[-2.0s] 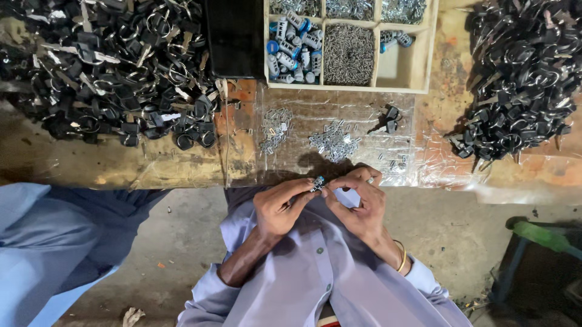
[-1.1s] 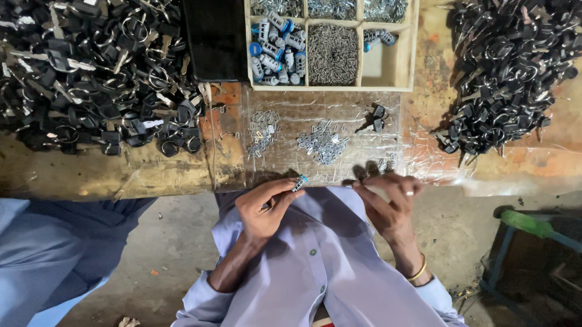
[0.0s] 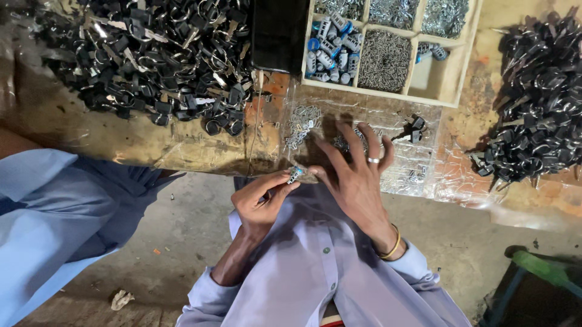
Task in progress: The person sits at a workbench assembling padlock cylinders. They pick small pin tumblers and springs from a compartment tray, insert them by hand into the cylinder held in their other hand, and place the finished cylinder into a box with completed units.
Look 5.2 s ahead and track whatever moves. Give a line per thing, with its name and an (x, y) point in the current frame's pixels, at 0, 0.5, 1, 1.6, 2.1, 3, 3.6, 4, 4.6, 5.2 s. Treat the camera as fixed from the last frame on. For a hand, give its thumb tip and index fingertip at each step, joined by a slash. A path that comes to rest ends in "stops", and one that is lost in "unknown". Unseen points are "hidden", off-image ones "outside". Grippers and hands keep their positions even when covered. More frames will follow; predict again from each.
silver lock cylinder with blue cap: (296, 174) (320, 176) (325, 171) (317, 173) (320, 173) (335, 189) (333, 188) (332, 188) (331, 183) (336, 188)
bunch of black-headed keys on a ring: (415, 129) (415, 129) (415, 129) (415, 129) (415, 129) (422, 135) (364, 188) (363, 186) (384, 179) (359, 177)
left hand: (293, 183)/(284, 175) (318, 186)/(311, 175) (314, 181)/(316, 174) (314, 181)/(307, 170) (309, 183)/(309, 173) (335, 189)/(336, 176) (332, 191)/(330, 178) (329, 192)/(328, 180) (327, 185)/(327, 174) (333, 192)/(326, 182)
right hand: (310, 170)/(319, 143) (339, 192)/(340, 186) (328, 185)/(332, 177) (339, 192)/(342, 186) (325, 187)/(327, 179) (417, 147)/(432, 135) (351, 193)/(354, 180) (349, 191)/(351, 179) (374, 178)/(375, 173) (344, 197)/(342, 181)

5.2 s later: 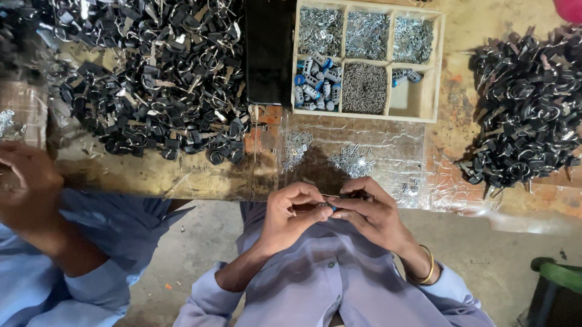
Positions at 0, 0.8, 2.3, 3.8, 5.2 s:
silver lock cylinder with blue cap: (330, 207) (333, 211) (316, 186) (308, 182) (305, 184)
bunch of black-headed keys on a ring: (353, 195) (353, 201) (355, 191) (313, 188) (310, 188)
left hand: (328, 210)/(321, 202) (326, 209)/(301, 208) (313, 193)/(310, 182) (307, 195)/(301, 189) (304, 195)/(298, 189)
right hand: (339, 214)/(335, 199) (337, 216)/(335, 202) (350, 194)/(348, 183) (315, 191)/(318, 185) (317, 194)/(313, 189)

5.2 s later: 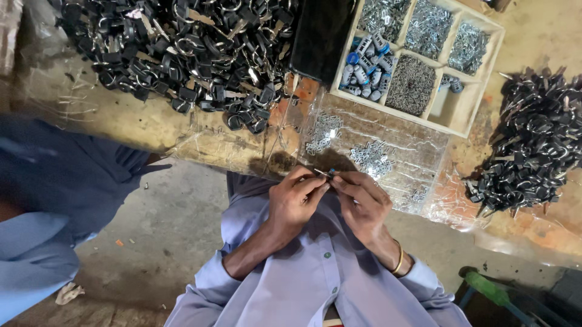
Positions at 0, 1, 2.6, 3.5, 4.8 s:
silver lock cylinder with blue cap: (330, 174) (329, 174) (334, 201) outside hidden
bunch of black-headed keys on a ring: (336, 180) (333, 182) (357, 204) outside hidden
left hand: (327, 185)/(323, 178) (324, 187)/(319, 180) (325, 200)/(300, 197) (321, 192)/(307, 188) (440, 83)/(447, 82)
right hand: (338, 186)/(338, 181) (332, 187)/(335, 186) (350, 212)/(344, 205) outside (456, 158)/(468, 138)

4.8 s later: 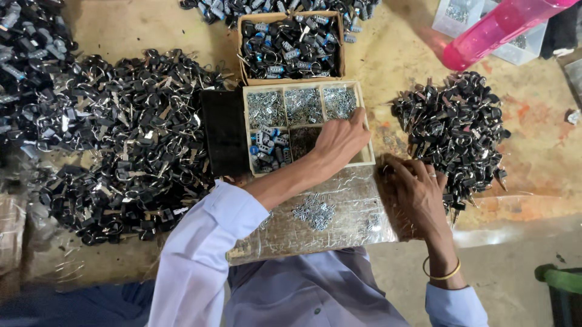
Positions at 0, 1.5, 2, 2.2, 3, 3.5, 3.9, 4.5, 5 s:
bunch of black-headed keys on a ring: (387, 170) (356, 178) (353, 177) (352, 176) (348, 174) (348, 174) hidden hidden hidden
left hand: (342, 129)/(348, 126) (300, 156)/(301, 141) (301, 157)/(298, 141) (300, 157)/(298, 140) (302, 159)/(299, 143) stops
right hand: (395, 178)/(393, 158) (360, 184)/(364, 173) (321, 153)/(323, 143) (319, 146)/(318, 139) (319, 147)/(314, 138) (322, 141)/(320, 131) (317, 148)/(311, 143) stops

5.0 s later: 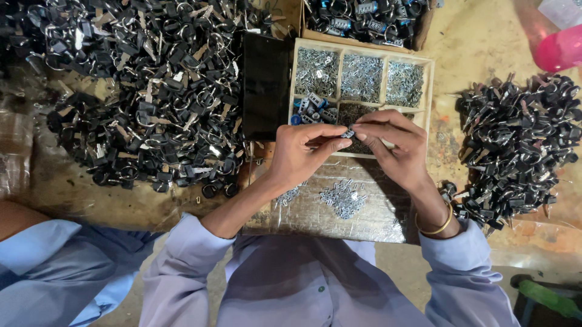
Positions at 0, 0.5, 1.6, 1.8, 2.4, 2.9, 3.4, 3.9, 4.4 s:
right hand: (359, 134)/(356, 126) (361, 135)/(362, 128) (356, 141)/(359, 133) (355, 142)/(357, 134) (358, 144)/(358, 136) (369, 135)/(368, 126) (369, 134)/(367, 113) (360, 140)/(359, 131) (360, 143)/(353, 132)

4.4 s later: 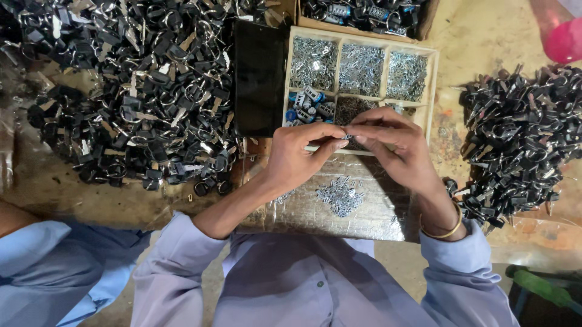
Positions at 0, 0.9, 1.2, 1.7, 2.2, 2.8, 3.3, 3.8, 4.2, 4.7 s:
silver lock cylinder with blue cap: (347, 136) (349, 132) (345, 134) (349, 132) (349, 134) (349, 127) (345, 130) (326, 223) (326, 248) (316, 240)
left hand: (341, 142)/(343, 132) (339, 142)/(341, 131) (339, 143)/(341, 133) (339, 142)/(340, 133) (341, 143)/(341, 134) (338, 139)/(338, 128) (336, 141)/(335, 131) (317, 229)/(316, 225) (321, 255)/(317, 247) (311, 247)/(309, 233)
right hand: (358, 138)/(350, 126) (357, 132)/(357, 123) (358, 136)/(355, 125) (358, 128)/(363, 123) (356, 129)/(358, 123) (355, 136)/(365, 116) (406, 145)/(408, 136) (391, 182)/(402, 173) (386, 199)/(394, 192) (338, 247)/(348, 227)

